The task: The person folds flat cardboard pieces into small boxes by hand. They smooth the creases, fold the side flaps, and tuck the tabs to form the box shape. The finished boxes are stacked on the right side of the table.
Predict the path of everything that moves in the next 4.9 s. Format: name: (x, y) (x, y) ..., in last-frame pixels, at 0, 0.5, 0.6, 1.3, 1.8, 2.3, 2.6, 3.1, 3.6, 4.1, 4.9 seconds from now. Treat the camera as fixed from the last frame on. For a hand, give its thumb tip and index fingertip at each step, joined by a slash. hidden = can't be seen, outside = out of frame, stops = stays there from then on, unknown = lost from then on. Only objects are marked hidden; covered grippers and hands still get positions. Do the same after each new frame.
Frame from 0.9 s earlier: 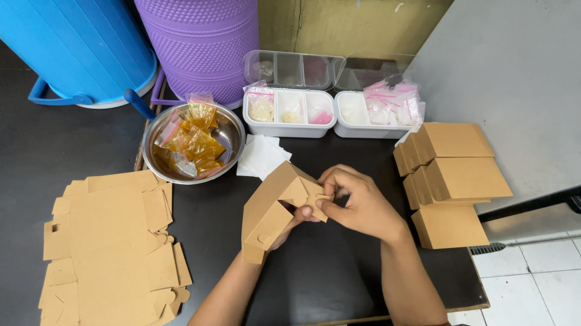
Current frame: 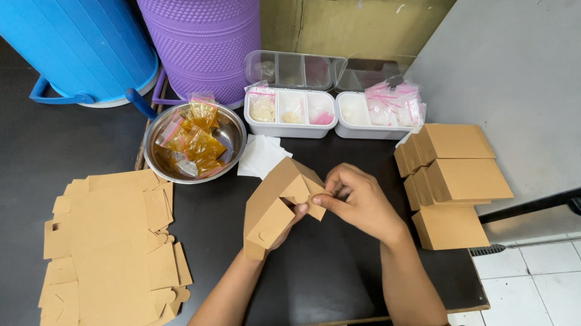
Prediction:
brown cardboard box: (281, 202) (281, 198) (281, 196) (286, 195) (287, 195) (289, 195) (287, 199) (286, 191) (287, 189) (286, 182) (307, 197)
left hand: (309, 199)/(306, 197) (305, 203)/(300, 201) (312, 198)/(310, 196) (324, 203)/(317, 191) (314, 204)/(302, 188) (321, 200)/(304, 182) (329, 203)/(313, 184) (309, 205)/(305, 184) (307, 203)/(301, 183) (307, 206)/(306, 200) (283, 207)/(289, 199)
right hand: (317, 200)/(329, 193) (329, 199)/(332, 189) (329, 193)/(329, 187) (319, 198)/(321, 191) (322, 190)/(326, 187) (328, 185)/(329, 185) (322, 192)/(328, 181) (317, 199)/(320, 188) (321, 195)/(325, 190) (323, 229)/(312, 203) (332, 187)/(333, 191)

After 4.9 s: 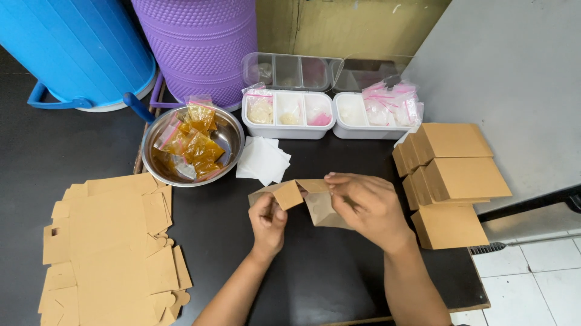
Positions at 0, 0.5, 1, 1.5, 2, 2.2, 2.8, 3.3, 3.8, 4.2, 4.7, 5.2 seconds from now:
brown cardboard box: (304, 197) (306, 193) (297, 197) (289, 201) (288, 198) (288, 196) (283, 199) (280, 202) (281, 209) (280, 203) (277, 190) (273, 195)
left hand: (281, 208)/(287, 199) (289, 191)/(294, 187) (300, 201)/(293, 200) (305, 203)/(297, 201) (294, 203)/(293, 201) (292, 200)/(290, 196) (287, 197)/(288, 189) (292, 198)/(290, 186) (279, 200)/(286, 193) (300, 211)/(293, 202) (323, 222)/(316, 219) (293, 231)/(304, 197)
right hand: (328, 187)/(330, 191) (325, 189)/(325, 193) (308, 195)/(306, 191) (308, 198)/(305, 198) (305, 196)/(304, 193) (301, 196)/(299, 191) (299, 202)/(296, 191) (301, 208)/(296, 197) (295, 218)/(291, 189) (307, 218)/(302, 197) (305, 231)/(314, 177) (312, 208)/(304, 182)

